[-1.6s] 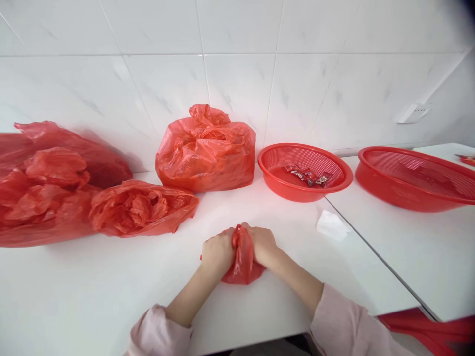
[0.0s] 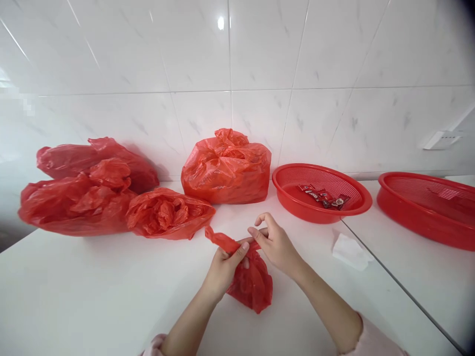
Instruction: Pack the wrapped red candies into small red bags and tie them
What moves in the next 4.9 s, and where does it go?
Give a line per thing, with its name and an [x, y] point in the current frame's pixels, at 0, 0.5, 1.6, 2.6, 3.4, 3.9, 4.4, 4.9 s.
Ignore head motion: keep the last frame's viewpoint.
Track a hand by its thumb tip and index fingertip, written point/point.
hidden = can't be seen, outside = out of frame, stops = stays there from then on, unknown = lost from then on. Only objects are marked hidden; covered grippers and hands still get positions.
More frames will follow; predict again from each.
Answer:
small red plastic bag: [249, 277] [247, 262] [239, 274] [216, 288] hidden hidden hidden hidden
small red plastic bag: hidden hidden hidden hidden hidden hidden [209, 204] [241, 231]
left hand: [250, 242]/[257, 255] [254, 257]/[250, 252] [236, 246]/[236, 248] [211, 273]/[216, 273] unknown
right hand: [251, 228]/[257, 232] [265, 255]/[256, 245] [251, 259]/[248, 267] [237, 260]/[232, 255] [246, 247]/[245, 250] [243, 250]/[242, 255] [246, 245]/[247, 226] [302, 212]/[297, 221]

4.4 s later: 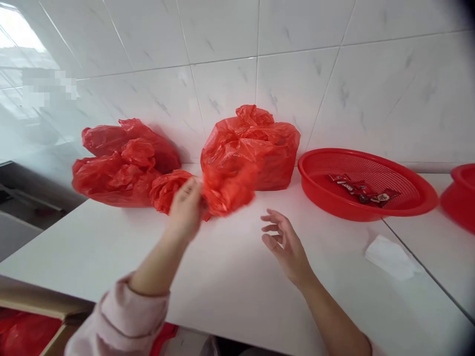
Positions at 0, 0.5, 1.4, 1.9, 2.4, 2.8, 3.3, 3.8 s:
small red plastic bag: [226, 188] [259, 218] [277, 249] [288, 249] [291, 245] [287, 249] [279, 257] [281, 249]
left hand: [208, 176]/[208, 186] [215, 206]/[216, 209] [271, 239]/[271, 212] [238, 218]/[232, 219] [247, 221]/[248, 228] [235, 221]/[236, 223] [251, 242]/[254, 240] [240, 242]/[256, 229]
right hand: [263, 234]/[265, 214] [334, 206]/[326, 214] [284, 280]/[317, 293] [394, 233]/[406, 263] [316, 244]/[313, 235] [295, 282]/[296, 290] [263, 293]/[268, 288] [289, 254]/[280, 250]

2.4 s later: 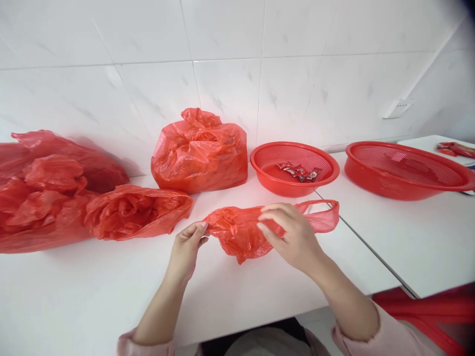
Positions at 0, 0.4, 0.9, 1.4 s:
small red plastic bag: [249, 231] [247, 236] [244, 247] [247, 239]
left hand: [208, 222]/[212, 229] [197, 225]/[200, 227] [217, 241]/[221, 239] [208, 245]/[222, 228]
right hand: [266, 224]/[263, 217] [256, 262]/[258, 268] [233, 284]/[240, 278] [253, 241]/[245, 240]

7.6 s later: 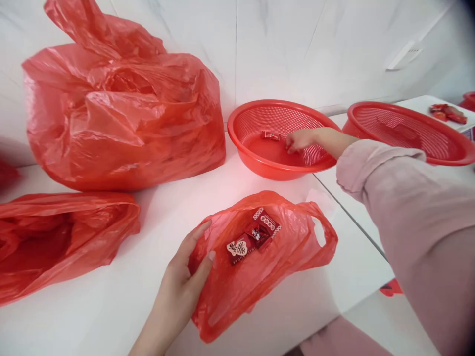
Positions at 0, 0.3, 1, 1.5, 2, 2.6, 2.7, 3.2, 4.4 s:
small red plastic bag: [256, 257] [257, 257] [249, 258] [253, 250] [253, 246] [245, 253] [244, 254] [248, 250] [247, 244]
red plastic colander basket: [284, 139] [284, 139] [284, 139] [284, 139] [284, 139] [284, 139] [284, 139] [284, 139] [305, 124]
red wrapped candy: [293, 147] [297, 152] [256, 227] [237, 228] stops
red wrapped candy: [272, 136] [272, 136] [272, 136] [272, 136] [271, 137] [252, 232] [256, 252] stops
left hand: [215, 248]/[209, 222] [215, 248]/[209, 222] [214, 249]/[208, 221] [209, 247]/[204, 220] [205, 245]/[204, 221] [209, 247]/[202, 219] [210, 247]/[201, 218] [210, 243]/[197, 214] [293, 129]/[285, 130]
right hand: [288, 155]/[288, 148] [285, 152]/[284, 149] [252, 225]/[236, 214] [273, 130]/[271, 126] [268, 135]/[265, 137] [266, 237]/[247, 227] [269, 228]/[244, 209] [329, 220]/[307, 206] unknown

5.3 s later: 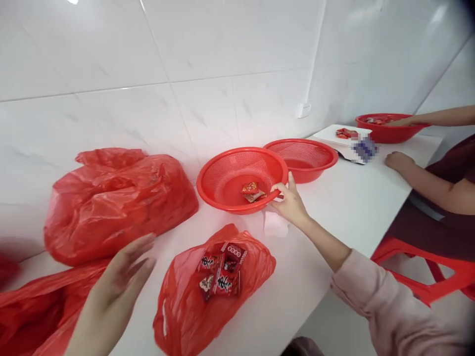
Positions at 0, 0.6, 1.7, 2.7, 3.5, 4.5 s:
small red plastic bag: [214, 289] [219, 276] [171, 293] [193, 304] [181, 299] [157, 284]
left hand: [156, 255]/[152, 238] outside/[150, 334] [59, 311]/[60, 266] outside [113, 277]/[131, 241] [129, 231]/[157, 237]
right hand: [269, 201]/[271, 194] [257, 267]/[258, 246] [192, 187]/[186, 198] [211, 256]/[210, 212] [180, 238]/[188, 233] [153, 248]/[160, 250]

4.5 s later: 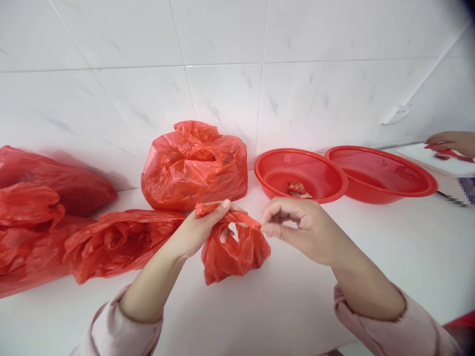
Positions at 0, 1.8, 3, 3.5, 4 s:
small red plastic bag: [233, 249] [233, 241] [242, 243] [230, 221] [237, 229]
right hand: [263, 225]/[265, 228] [244, 192]/[250, 202] [228, 203]/[224, 196] [239, 206]/[237, 203] [238, 213]/[230, 210]

